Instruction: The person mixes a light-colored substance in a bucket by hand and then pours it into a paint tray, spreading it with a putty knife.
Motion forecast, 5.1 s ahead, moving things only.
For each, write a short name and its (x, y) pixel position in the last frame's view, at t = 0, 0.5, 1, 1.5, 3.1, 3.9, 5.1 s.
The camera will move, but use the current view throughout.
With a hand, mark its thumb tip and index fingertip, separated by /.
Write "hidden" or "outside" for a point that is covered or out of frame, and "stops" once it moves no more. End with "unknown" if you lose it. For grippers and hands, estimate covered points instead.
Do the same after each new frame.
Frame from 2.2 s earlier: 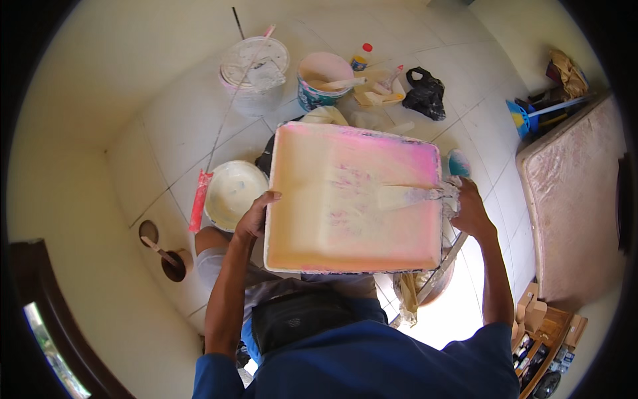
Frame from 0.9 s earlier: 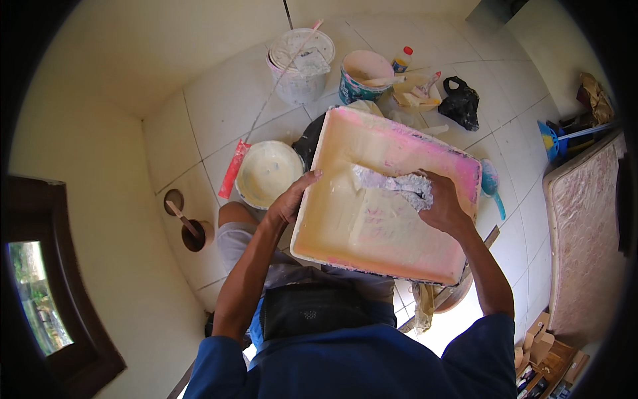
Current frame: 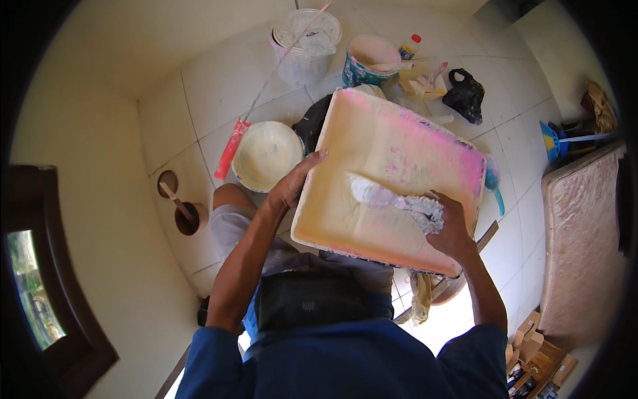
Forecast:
putty knife with paint-crusted handle: (395, 200) (389, 233) (379, 229) (384, 218) (406, 150) (395, 147) (400, 204)
right hand: (425, 231)/(424, 196) (412, 252)/(409, 220) (399, 250)/(399, 217) (408, 243)/(406, 209) (422, 172)/(424, 148) (405, 169)/(410, 145) (418, 215)/(418, 197)

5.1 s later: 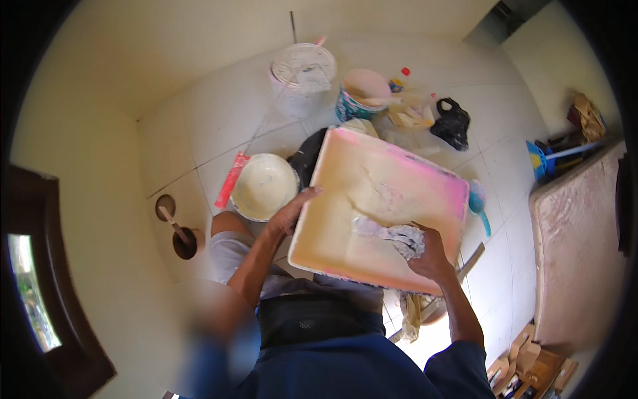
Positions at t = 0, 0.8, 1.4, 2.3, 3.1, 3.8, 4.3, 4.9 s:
putty knife with paint-crusted handle: (386, 232) (373, 253) (367, 256) (389, 226) (389, 199) (381, 173) (355, 223) (390, 222)
right hand: (403, 242)/(403, 225) (393, 269)/(389, 246) (382, 271)/(377, 253) (400, 247)/(402, 226) (393, 215)/(401, 197) (397, 197)/(396, 181) (370, 255)/(370, 246) (399, 238)/(403, 226)

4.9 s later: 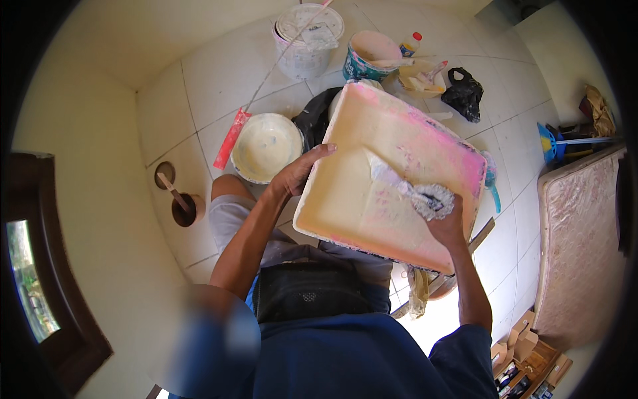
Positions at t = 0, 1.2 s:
putty knife with paint-crusted handle: (406, 187) (385, 218)
left hand: (334, 147)/(345, 154) (322, 156)/(339, 159)
right hand: (414, 205)/(420, 192) (411, 245)/(407, 226)

